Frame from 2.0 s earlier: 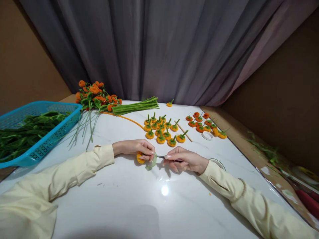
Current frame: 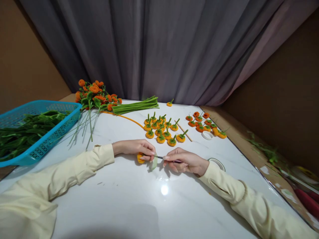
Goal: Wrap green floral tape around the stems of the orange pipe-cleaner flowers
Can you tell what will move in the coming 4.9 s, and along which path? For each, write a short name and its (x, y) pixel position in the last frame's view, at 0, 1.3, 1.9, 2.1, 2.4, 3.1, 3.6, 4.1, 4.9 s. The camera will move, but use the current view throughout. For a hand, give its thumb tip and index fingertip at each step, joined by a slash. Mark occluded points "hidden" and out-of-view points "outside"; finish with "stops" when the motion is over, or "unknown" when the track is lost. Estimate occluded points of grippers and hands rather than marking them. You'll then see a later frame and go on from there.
pink thread snips: (168, 159) (205, 146) (200, 135) (198, 134) (197, 137) (199, 138) stops
short green tape scrap: (154, 163) (155, 170) (155, 170) (155, 170) (155, 170) hidden hidden hidden hidden
right hand: (165, 157)/(164, 165) (207, 149)/(208, 152) (198, 137)/(204, 139) (196, 136)/(202, 137) (199, 138)/(207, 140) (185, 159)/(186, 163) (272, 159)/(260, 161) (240, 150)/(232, 150) (155, 157)/(159, 164)

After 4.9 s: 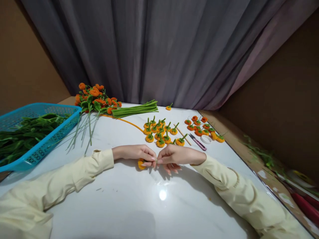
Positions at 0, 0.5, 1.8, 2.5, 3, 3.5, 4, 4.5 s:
yellow-orange pipe-cleaner flower: (142, 164) (143, 165) (142, 160) (141, 155) (140, 160) (142, 160) (145, 152) (146, 163)
left hand: (158, 160)/(153, 169) (159, 164)/(154, 166) (159, 159)/(152, 163) (158, 152)/(149, 157) (156, 159)/(150, 161) (157, 162)/(153, 159) (157, 165)/(156, 165) (158, 159)/(156, 166)
right hand: (156, 162)/(159, 169) (166, 166)/(171, 174) (158, 154)/(159, 166) (162, 152)/(160, 157) (159, 161)/(161, 161) (162, 159)/(163, 162) stops

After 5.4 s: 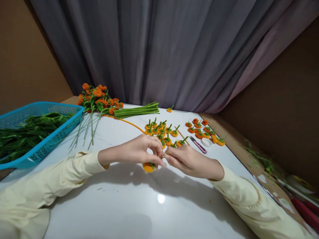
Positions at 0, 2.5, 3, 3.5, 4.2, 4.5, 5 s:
yellow-orange pipe-cleaner flower: (149, 167) (217, 144) stops
left hand: (164, 166)/(159, 163) (239, 135)/(233, 131) (202, 214)/(178, 209) (158, 194)/(143, 202) (160, 182)/(147, 191) stops

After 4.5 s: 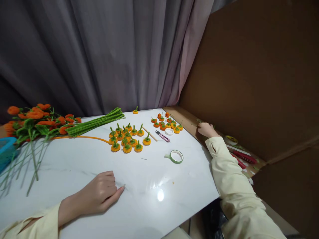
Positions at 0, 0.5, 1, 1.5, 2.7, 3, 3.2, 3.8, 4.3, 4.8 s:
long green floral tape strip: hidden (197, 119) (163, 139) hidden (207, 107) (199, 107) (148, 141) (135, 164) (141, 164) (140, 164)
left hand: (121, 187)/(109, 201) (121, 186)/(110, 201) (121, 182)/(109, 197) (120, 172)/(114, 190) (120, 172)/(112, 190) (122, 172)/(115, 188) (119, 168)/(122, 165) (116, 167)/(116, 172) (113, 162)/(113, 166) (111, 156)/(108, 159)

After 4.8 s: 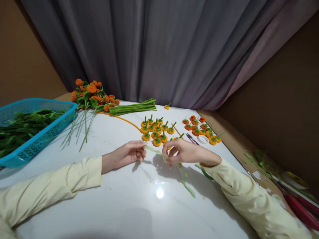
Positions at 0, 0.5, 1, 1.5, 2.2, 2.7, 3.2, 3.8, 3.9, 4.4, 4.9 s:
long green floral tape strip: (177, 166) (151, 152) (147, 143) (155, 144) (163, 147) (172, 143) (180, 136) (174, 131) (177, 134) (179, 129) (183, 122)
left hand: (148, 145)/(145, 147) (146, 135)/(144, 138) (156, 124)/(150, 128) (161, 119)/(156, 123) (159, 105)/(151, 110) (164, 108)/(156, 112) (161, 104)/(154, 109) (162, 103)/(153, 108) (161, 102)/(153, 108) (160, 98)/(151, 105) (154, 92)/(144, 100)
right hand: (166, 161)/(167, 159) (160, 162)/(174, 163) (162, 136)/(159, 116) (156, 129)/(160, 131) (165, 120)/(163, 114) (164, 124)/(168, 121) (174, 126)/(178, 121) (166, 132)/(171, 124) (167, 131)/(173, 124) (170, 134)/(174, 121) (177, 112)/(183, 117)

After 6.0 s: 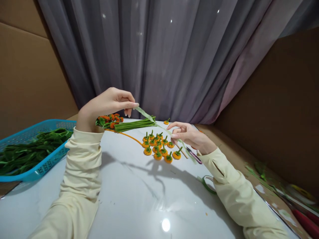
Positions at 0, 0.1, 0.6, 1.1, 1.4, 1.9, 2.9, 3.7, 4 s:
long green floral tape strip: (165, 131) (166, 133) (143, 141) (176, 154) (171, 143) (153, 163) (175, 151) (185, 148) (182, 149)
left hand: (141, 105)/(135, 111) (138, 104)/(132, 109) (158, 120)/(153, 125) (162, 127)/(158, 130) (154, 116)/(147, 120) (166, 135)/(164, 139) (160, 122)/(157, 126) (164, 142)/(164, 149) (162, 137)/(159, 145)
right hand: (172, 136)/(168, 130) (173, 140)/(168, 132) (167, 134)/(161, 121) (169, 146)/(159, 124) (167, 138)/(159, 120) (165, 143)/(158, 119) (164, 143)/(156, 126) (181, 148)/(166, 128) (175, 150)/(163, 134)

